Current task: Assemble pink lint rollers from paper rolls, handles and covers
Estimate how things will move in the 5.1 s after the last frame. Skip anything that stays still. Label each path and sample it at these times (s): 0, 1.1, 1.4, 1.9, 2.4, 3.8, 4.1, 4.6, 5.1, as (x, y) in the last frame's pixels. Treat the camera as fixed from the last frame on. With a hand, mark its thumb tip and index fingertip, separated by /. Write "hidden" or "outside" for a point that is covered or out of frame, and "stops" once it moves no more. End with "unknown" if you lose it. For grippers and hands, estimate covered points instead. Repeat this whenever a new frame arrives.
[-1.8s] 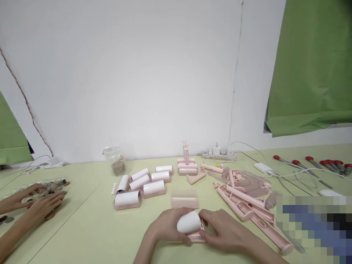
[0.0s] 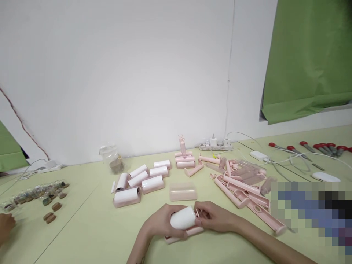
white paper roll: (183, 219) (201, 194) (189, 209) (196, 210) (195, 210) (197, 210) (198, 212) (198, 212) (195, 214)
pink roller frame: (188, 232) (200, 183) (189, 199) (195, 200) (195, 201) (194, 202) (194, 204) stops
translucent pink cover: (183, 192) (197, 208) (196, 212) (196, 213) (196, 213) (198, 214) (200, 215) (200, 215) (196, 219)
left hand: (187, 238)/(192, 218) (192, 214)/(183, 190) (191, 215)/(184, 191) (189, 213)/(191, 196) (189, 214)/(180, 185) (192, 218)/(186, 202) (193, 219)/(183, 206) (191, 216)/(183, 209) (187, 218)/(184, 205)
right hand: (197, 222)/(200, 220) (199, 186)/(194, 178) (186, 202)/(181, 194) (205, 170)/(208, 169) (206, 161)/(208, 158) (191, 190)/(196, 190) (193, 191)/(192, 193) (190, 191)/(191, 194) (186, 174)/(188, 175)

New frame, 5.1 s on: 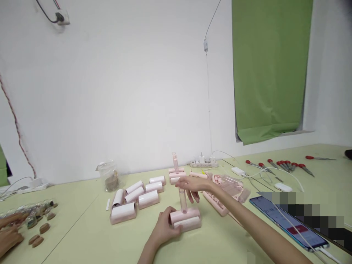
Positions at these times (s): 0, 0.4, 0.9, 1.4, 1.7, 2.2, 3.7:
left hand: (180, 227)/(178, 215) (179, 227)/(177, 214) (172, 215)/(168, 200) (189, 199)/(187, 200) (188, 201)/(187, 202) (176, 184)/(185, 195) (182, 186)/(183, 198)
right hand: (179, 184)/(180, 187) (193, 186)/(196, 187) (188, 181)/(184, 185) (183, 186)/(181, 175) (182, 189)/(178, 181) (182, 189)/(179, 183) (176, 195)/(167, 197)

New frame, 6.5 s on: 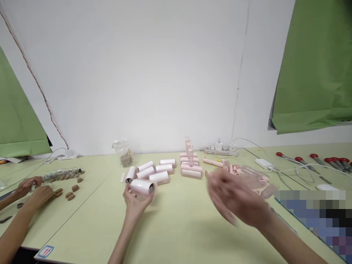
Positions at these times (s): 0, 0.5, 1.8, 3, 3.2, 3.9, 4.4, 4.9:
white paper roll: (142, 187) (197, 185) (200, 183) (188, 205) (188, 208) (178, 186) (185, 189) (192, 190)
translucent pink cover: (141, 194) (193, 191) (176, 187) (172, 183) stops
pink round end plug: hidden hidden (195, 192) (176, 187) (178, 190) (166, 182) (181, 198) (191, 209)
pink round end plug: hidden hidden hidden (189, 222) (189, 223) (194, 194) hidden hidden
left hand: (151, 189)/(129, 181) (197, 191)/(196, 174) (181, 196)/(167, 176) (172, 181)/(178, 178) (175, 183)/(184, 183) (169, 184)/(167, 172) (185, 201)/(181, 187) (185, 178)/(187, 174)
right hand: (205, 180)/(193, 175) (196, 180)/(187, 184) (200, 178)/(190, 178) (187, 193)/(179, 202) (185, 194)/(179, 207) (197, 178)/(191, 175) (197, 187)/(191, 175) (190, 213)/(193, 169)

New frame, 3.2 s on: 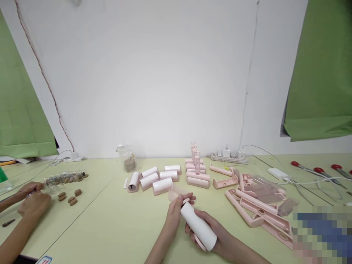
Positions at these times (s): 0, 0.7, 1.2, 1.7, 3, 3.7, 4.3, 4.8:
white paper roll: (199, 227) (186, 201) (194, 206) (201, 207) (185, 200) (200, 211) (198, 219) (197, 228)
pink round end plug: (185, 202) (171, 193) (188, 212) (200, 225) hidden hidden hidden hidden
pink round end plug: (199, 242) (203, 207) hidden hidden hidden hidden hidden hidden
pink roller frame: hidden hidden hidden hidden (225, 189) (210, 213) (197, 239) (197, 247)
left hand: (181, 194)/(191, 194) (175, 195)/(173, 181) (193, 216)/(189, 199) (193, 190)/(195, 184) (185, 188)/(177, 182) (209, 206)/(194, 188) (207, 245)/(205, 215) (204, 253)/(206, 229)
right hand: (193, 207)/(186, 221) (206, 190)/(199, 185) (207, 201)/(199, 185) (200, 230)/(201, 179) (220, 180)/(216, 184) (208, 197)/(204, 195) (215, 224)/(214, 226) (213, 233)/(215, 237)

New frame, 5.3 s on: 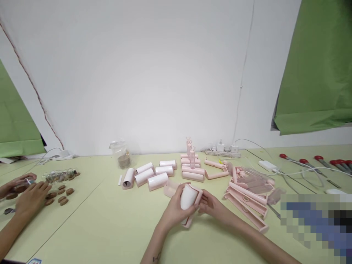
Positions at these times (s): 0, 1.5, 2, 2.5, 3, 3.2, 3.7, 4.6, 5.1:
white paper roll: (188, 199) (197, 216) (194, 208) (194, 210) (194, 210) (195, 209) (195, 209) (194, 211) (192, 214)
translucent pink cover: (171, 191) (194, 225) (192, 216) (190, 215) (190, 219) (189, 219) (191, 221) (192, 223) (192, 225)
pink roller frame: (194, 208) (193, 205) (193, 200) (194, 201) (193, 200) (194, 200) (194, 200) (191, 203) (194, 205)
translucent pink handle: hidden hidden hidden hidden hidden (237, 166) (197, 187) (191, 189) (190, 187)
pink heart cap: hidden (179, 189) (184, 176) hidden hidden hidden hidden hidden (200, 159)
left hand: (196, 208)/(193, 187) (191, 222)/(186, 199) (187, 213)/(184, 191) (186, 210)/(186, 192) (187, 210)/(184, 190) (188, 211)/(183, 191) (187, 212)/(183, 194) (186, 215)/(180, 203) (198, 190)/(190, 173)
right hand: (198, 204)/(194, 199) (191, 197)/(191, 199) (186, 177)/(183, 178) (241, 170)/(248, 175) (245, 176)/(243, 172) (235, 169)/(233, 166) (196, 187)/(197, 182) (191, 189)/(197, 189) (199, 162)/(199, 156)

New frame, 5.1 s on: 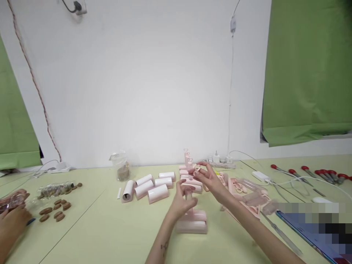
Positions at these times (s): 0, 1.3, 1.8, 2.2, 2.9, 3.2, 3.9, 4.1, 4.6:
white paper roll: (191, 225) (192, 225) (193, 228) (194, 230) (194, 232) (194, 231) (191, 200) (190, 191) (191, 192)
translucent pink cover: (191, 230) (192, 230) (193, 232) (193, 234) (193, 237) (193, 237) (191, 204) (190, 194) (191, 196)
pink roller frame: (193, 216) (194, 217) (196, 220) (197, 221) (197, 224) (196, 223) (190, 193) (189, 185) (191, 186)
translucent pink handle: (189, 198) (187, 198) (187, 199) (188, 201) hidden hidden (190, 183) (189, 175) (190, 175)
pink heart cap: (197, 169) (187, 184) (187, 186) (188, 186) (188, 188) (188, 188) (189, 170) (189, 164) (190, 163)
left hand: (196, 200)/(188, 184) (194, 203)/(193, 207) (194, 206)/(200, 207) (195, 207)/(195, 208) (194, 207)/(195, 209) (196, 205)/(196, 199) (183, 204)/(177, 191) (183, 197)/(175, 183) (161, 201)/(160, 192)
right hand: (196, 173)/(196, 167) (183, 186)/(181, 191) (177, 189)/(178, 194) unknown

